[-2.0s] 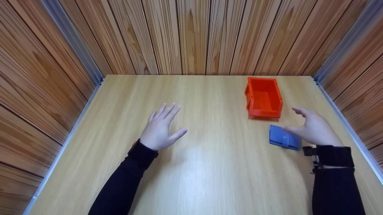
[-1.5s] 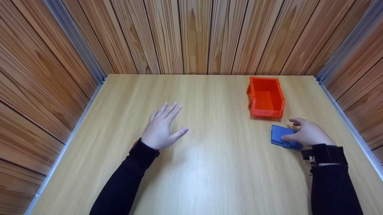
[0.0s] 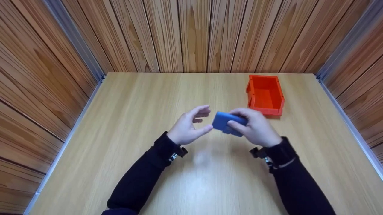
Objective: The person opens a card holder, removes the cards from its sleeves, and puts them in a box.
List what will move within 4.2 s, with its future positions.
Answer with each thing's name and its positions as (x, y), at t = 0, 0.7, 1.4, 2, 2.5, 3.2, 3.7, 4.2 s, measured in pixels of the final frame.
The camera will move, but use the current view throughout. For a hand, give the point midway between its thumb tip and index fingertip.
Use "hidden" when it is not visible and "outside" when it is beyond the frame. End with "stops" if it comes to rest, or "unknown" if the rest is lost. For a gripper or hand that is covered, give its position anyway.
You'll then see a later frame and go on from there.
blue card holder: (229, 124) (217, 123) (210, 120) (212, 124) (213, 133) stops
left hand: (214, 117) (210, 120) (209, 121) (211, 125) (211, 126) stops
right hand: (231, 120) (225, 117) (222, 119) (222, 122) (220, 127) (219, 127) (221, 123) (214, 134)

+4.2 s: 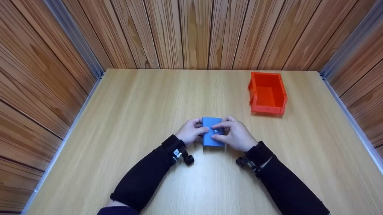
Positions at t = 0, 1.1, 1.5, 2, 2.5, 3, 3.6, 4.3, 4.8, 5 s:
left hand: (212, 126) (210, 122) (210, 122) (210, 122) (215, 117) (226, 136) (224, 133) (200, 120) (197, 123) (196, 122)
right hand: (215, 133) (228, 123) (221, 123) (220, 124) (221, 124) (220, 126) (220, 126) (228, 123) stops

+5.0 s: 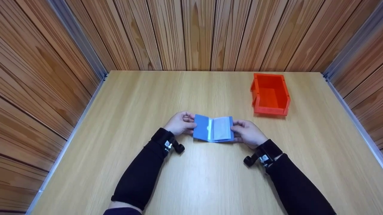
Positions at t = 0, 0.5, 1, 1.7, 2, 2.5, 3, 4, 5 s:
right hand: (232, 126) (232, 127) (238, 118) (223, 128) (223, 128) (222, 127) (223, 122) (216, 122) (208, 134)

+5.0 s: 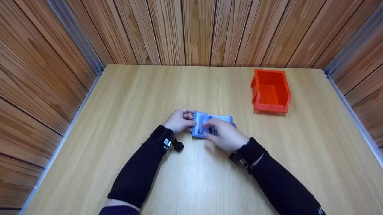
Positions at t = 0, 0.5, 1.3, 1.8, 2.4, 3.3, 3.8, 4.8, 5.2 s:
dark blue card: (203, 124) (205, 125) (206, 125) (208, 126) (214, 126) (223, 127) (229, 120) (280, 91) (275, 91)
right hand: (207, 131) (214, 120) (215, 118) (215, 122) (221, 122) (227, 119) (234, 112) (287, 87) (281, 87)

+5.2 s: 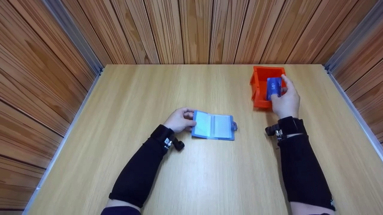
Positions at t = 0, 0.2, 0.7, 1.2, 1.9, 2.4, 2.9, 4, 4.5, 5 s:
dark blue card: (274, 88) (271, 88) (264, 92) stops
right hand: (281, 83) (279, 83) (275, 90) (262, 88) (222, 126) (222, 126) (220, 121) (204, 137) (212, 122) (212, 123)

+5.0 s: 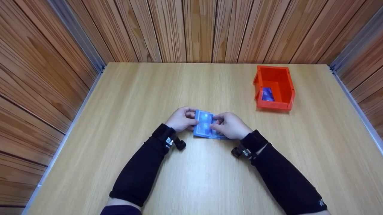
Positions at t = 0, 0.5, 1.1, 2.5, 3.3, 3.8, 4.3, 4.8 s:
dark blue card: (206, 124) (206, 124) (207, 124) (216, 122) (223, 113) (259, 87) (277, 87) (272, 89)
right hand: (214, 122) (213, 123) (215, 121) (223, 117) (229, 110) (265, 87) (283, 86) (278, 87)

